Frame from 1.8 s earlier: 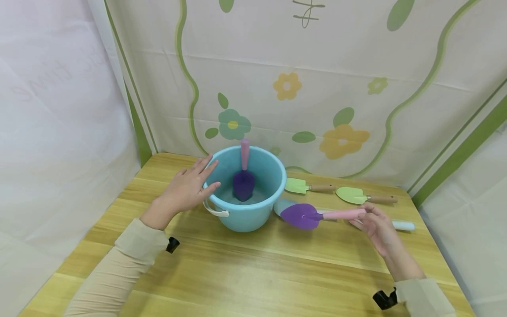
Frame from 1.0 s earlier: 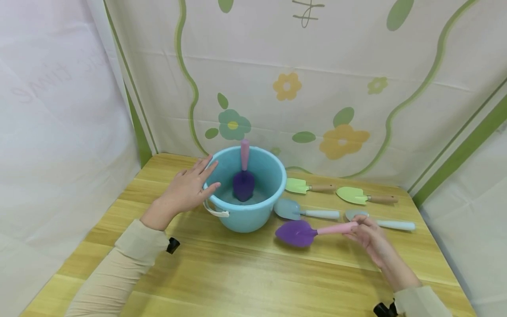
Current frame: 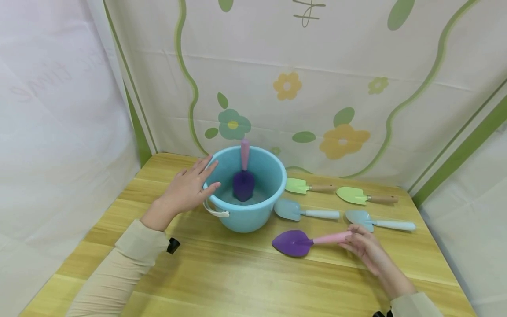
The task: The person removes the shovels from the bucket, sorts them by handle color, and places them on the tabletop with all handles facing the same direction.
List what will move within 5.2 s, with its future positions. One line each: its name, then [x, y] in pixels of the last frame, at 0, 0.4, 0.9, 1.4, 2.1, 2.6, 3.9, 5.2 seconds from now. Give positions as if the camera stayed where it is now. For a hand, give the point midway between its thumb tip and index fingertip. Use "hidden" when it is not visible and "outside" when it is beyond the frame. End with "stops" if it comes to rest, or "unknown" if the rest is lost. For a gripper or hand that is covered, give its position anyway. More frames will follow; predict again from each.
right hand: [350, 237] [349, 239] [350, 246] [347, 250] [348, 251] [357, 242] [366, 187] [307, 158]

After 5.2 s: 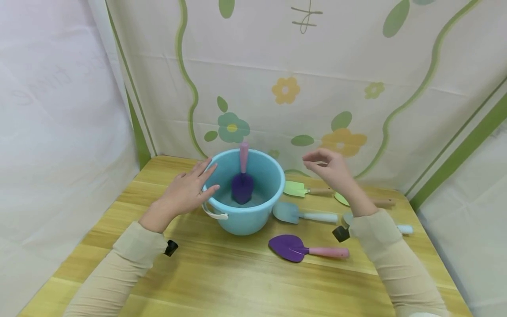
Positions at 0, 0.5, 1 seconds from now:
right hand: [305, 161] [280, 158] [261, 155]

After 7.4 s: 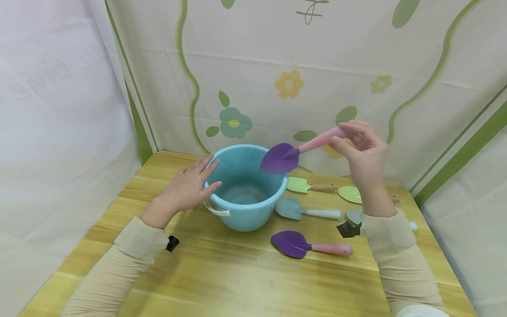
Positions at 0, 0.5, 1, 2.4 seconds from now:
purple shovel with pink handle: [298, 151] [310, 153] [323, 156] [349, 171]
right hand: [336, 132] [355, 135] [372, 141] [404, 161]

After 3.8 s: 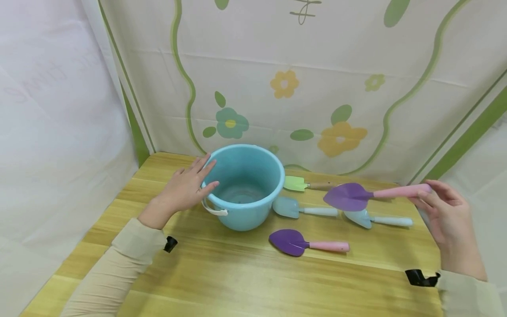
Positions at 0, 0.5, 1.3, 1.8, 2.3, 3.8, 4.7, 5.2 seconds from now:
purple shovel with pink handle: [371, 195] [380, 202] [403, 216] [403, 229] [402, 239] [395, 255] stops
right hand: [427, 188] [437, 195] [467, 219] [465, 235] [462, 247] [453, 262] [448, 264] [445, 266]

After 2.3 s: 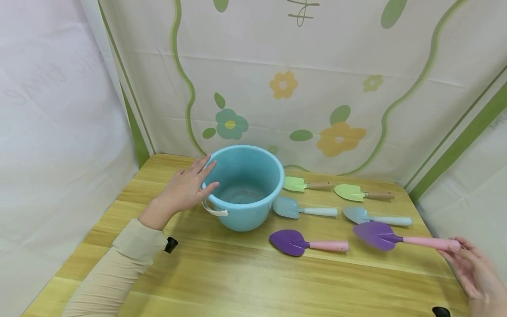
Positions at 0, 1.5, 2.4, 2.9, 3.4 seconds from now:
purple shovel with pink handle: [401, 239] [395, 254] stops
right hand: [461, 246] [452, 260] [447, 263] [444, 264] [443, 261]

